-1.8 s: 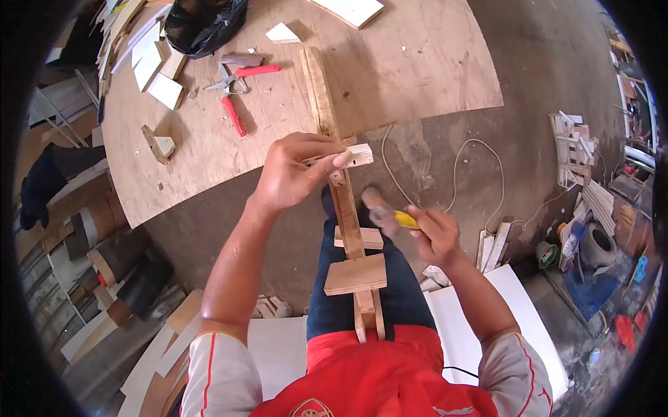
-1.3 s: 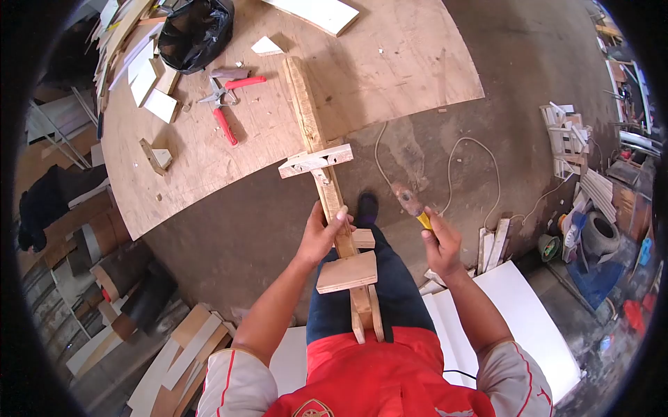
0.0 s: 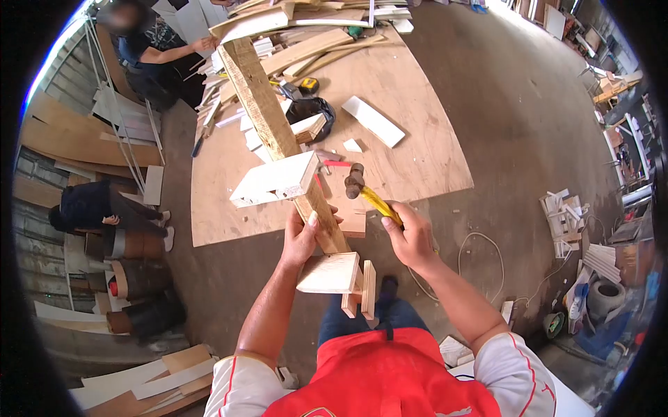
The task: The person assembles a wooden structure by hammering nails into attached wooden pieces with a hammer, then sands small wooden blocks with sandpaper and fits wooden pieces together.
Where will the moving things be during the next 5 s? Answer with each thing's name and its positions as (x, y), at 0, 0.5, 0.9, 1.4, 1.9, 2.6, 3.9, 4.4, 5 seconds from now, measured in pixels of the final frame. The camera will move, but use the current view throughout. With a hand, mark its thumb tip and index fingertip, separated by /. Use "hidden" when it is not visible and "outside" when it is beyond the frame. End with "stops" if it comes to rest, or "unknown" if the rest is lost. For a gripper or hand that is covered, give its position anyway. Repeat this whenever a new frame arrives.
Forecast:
wooden post with attached shelves: (297, 179) (239, 125) (252, 108) (255, 97) (274, 78) (261, 60) (215, 112) (212, 122) (217, 122)
yellow-handled hammer: (384, 207) (318, 143) (332, 130) (362, 136) (368, 135) (373, 142) stops
left hand: (315, 214)/(319, 198) (262, 150)/(267, 139) (279, 124)/(280, 119) (281, 104)/(280, 103) (303, 92)/(297, 91) (292, 77)/(257, 72) (245, 135)/(221, 125) (247, 144)/(220, 137) (230, 146)/(229, 136)
right hand: (385, 218)/(388, 205) (320, 152)/(325, 141) (330, 138)/(336, 130) (364, 141)/(368, 137) (367, 138)/(368, 134) (292, 49)/(288, 20) (222, 118)/(225, 109) (223, 127)/(223, 124) (229, 137)/(231, 124)

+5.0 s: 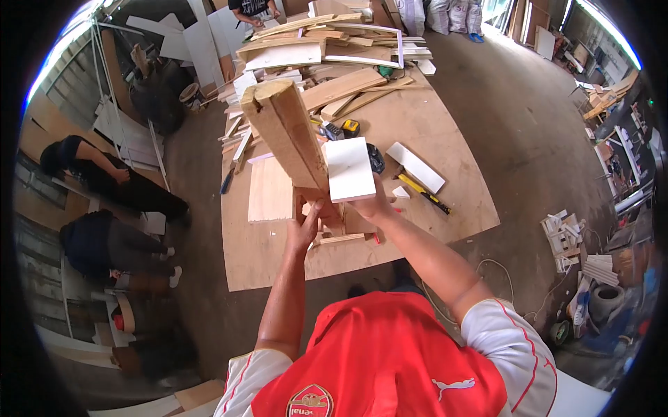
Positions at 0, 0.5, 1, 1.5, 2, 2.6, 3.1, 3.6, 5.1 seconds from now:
wooden post with attached shelves: (308, 175) (312, 185) (312, 172) (309, 171) (315, 172) (316, 176) (315, 177) (320, 182) (320, 182)
small wooden block with white wedge: (308, 238) (308, 238) (308, 238) (308, 238) (307, 242) (302, 249) (299, 255) (375, 246) (392, 216)
left hand: (320, 201)/(311, 188) (327, 210)/(318, 198) (325, 188)/(318, 177) (321, 202)/(312, 187) (300, 235)/(293, 232) (312, 228)/(304, 226) (299, 256)/(300, 253) (382, 253)/(376, 249) (395, 209)/(396, 212)
right hand: (333, 196)/(334, 182) (334, 206)/(334, 191) (329, 186)/(330, 174) (331, 191)/(335, 179) (334, 202)/(342, 193) (342, 206)/(358, 211) (342, 208)/(350, 206) (407, 219)/(410, 207) (419, 209)/(415, 203)

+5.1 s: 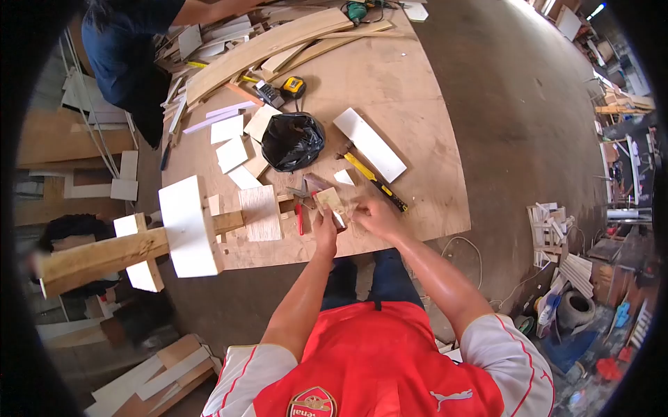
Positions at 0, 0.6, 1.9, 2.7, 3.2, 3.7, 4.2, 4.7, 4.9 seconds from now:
small wooden block with white wedge: (331, 205) (325, 188) (338, 190) (361, 189) (367, 196) (377, 206) (398, 173) (412, 146) (405, 151)
left hand: (327, 206)/(332, 205) (319, 185)/(325, 184) (323, 188)/(332, 185) (341, 185)/(359, 182) (347, 190)/(367, 189) (358, 199)/(377, 196) (376, 172)/(388, 161) (393, 150)/(405, 141) (385, 156)/(396, 143)
right hand: (353, 215)/(352, 204) (377, 172)/(375, 159) (345, 206)/(348, 195) (367, 208)/(370, 199) (373, 214)/(376, 208) (379, 226)/(384, 215) (408, 190)/(409, 182) (424, 160)/(425, 155) (416, 162)/(417, 159)

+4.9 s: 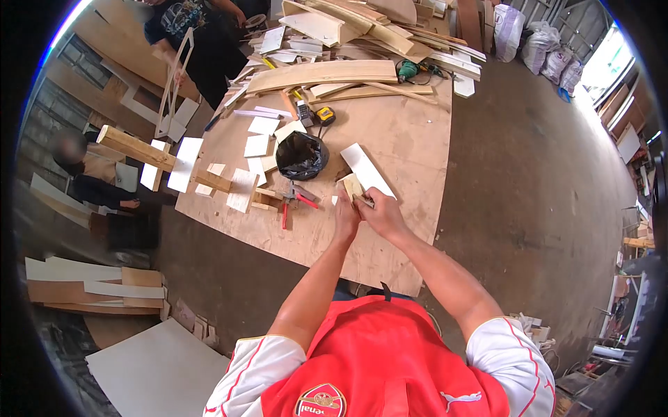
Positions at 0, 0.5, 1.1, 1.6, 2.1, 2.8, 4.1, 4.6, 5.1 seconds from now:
small wooden block with white wedge: (355, 190) (340, 210) (331, 210) stops
black plastic bag: (302, 155) (302, 155) (301, 155) (313, 156) (327, 138) stops
white square wooden board: (257, 146) (257, 146) (257, 146) (257, 146) (257, 146) (256, 145) (316, 161) (333, 184) (313, 227)
left hand: (337, 186)/(357, 183) (317, 207)/(312, 205) (294, 171)/(286, 171) (306, 161)/(298, 164) (302, 163)/(301, 164) (266, 169)/(269, 176) (307, 163)/(304, 160) (329, 192)/(329, 187) (307, 227)/(306, 223)
right hand: (358, 200)/(365, 200) (341, 216)/(344, 210) (310, 167)/(316, 156) (330, 152)/(338, 145) (324, 140)/(326, 132) (263, 156)/(260, 138) (332, 153)/(334, 151) (353, 174)/(355, 173) (332, 203)/(335, 201)

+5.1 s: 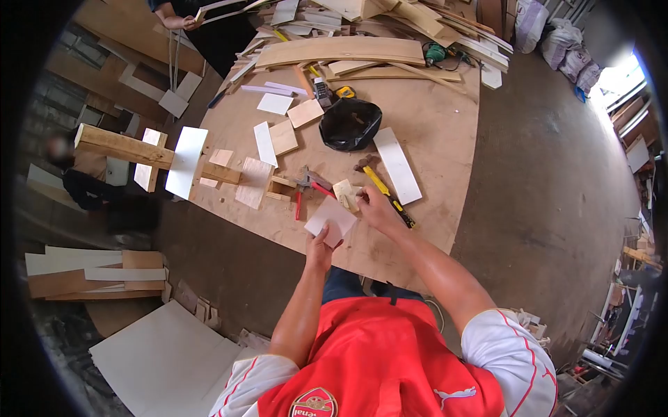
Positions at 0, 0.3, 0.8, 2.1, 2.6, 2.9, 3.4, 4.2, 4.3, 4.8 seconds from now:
white square wooden board: (331, 221) (302, 226) (309, 214) (397, 202) (428, 208) (432, 211) (427, 214) (426, 224) stops
red-handled pliers: (307, 186) (307, 186) (315, 185) (441, 214) (460, 223) (459, 224) (457, 224) (454, 226) (453, 227) (445, 234)
left hand: (326, 224)/(324, 218) (299, 227)/(296, 224) (305, 215)/(304, 212) (386, 193)/(385, 191) (416, 197)/(424, 197) (421, 201)/(430, 203) (417, 202)/(426, 208) (421, 210)/(423, 223) (419, 212)/(422, 225) (416, 216)/(423, 229)
right hand: (357, 200)/(359, 197) (327, 202)/(328, 193) (319, 193)/(331, 180) (430, 228)/(432, 215) (463, 232)/(468, 219) (464, 232)/(468, 221) (463, 233)/(466, 221) (461, 226)/(463, 220) (459, 229)/(462, 223) (449, 242)/(450, 233)

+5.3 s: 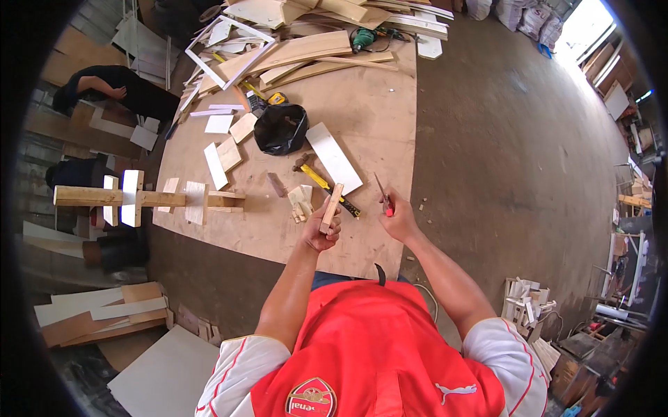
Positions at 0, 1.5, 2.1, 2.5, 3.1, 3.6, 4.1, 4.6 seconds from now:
wooden post with attached shelves: (137, 198) (137, 198) (137, 198) (140, 190) (138, 193) (163, 173) (179, 175) (161, 209)
white square wooden board: (332, 208) (260, 216) (251, 226) stops
red-handled pliers: (386, 201) (330, 156) (323, 164) stops
left hand: (324, 198)/(337, 210) (266, 225)/(257, 229) (152, 205)/(169, 205) (169, 196)/(175, 195) (156, 198)/(172, 194) (203, 207)/(207, 194) (206, 201)/(201, 189) (209, 206)/(201, 199)
right hand: (384, 211)/(383, 202) (310, 165)/(324, 148) (197, 202)/(213, 199) (191, 196)/(208, 197) (190, 195)/(202, 198) (210, 186)/(215, 189) (248, 177)/(259, 177) (205, 220)/(186, 172)

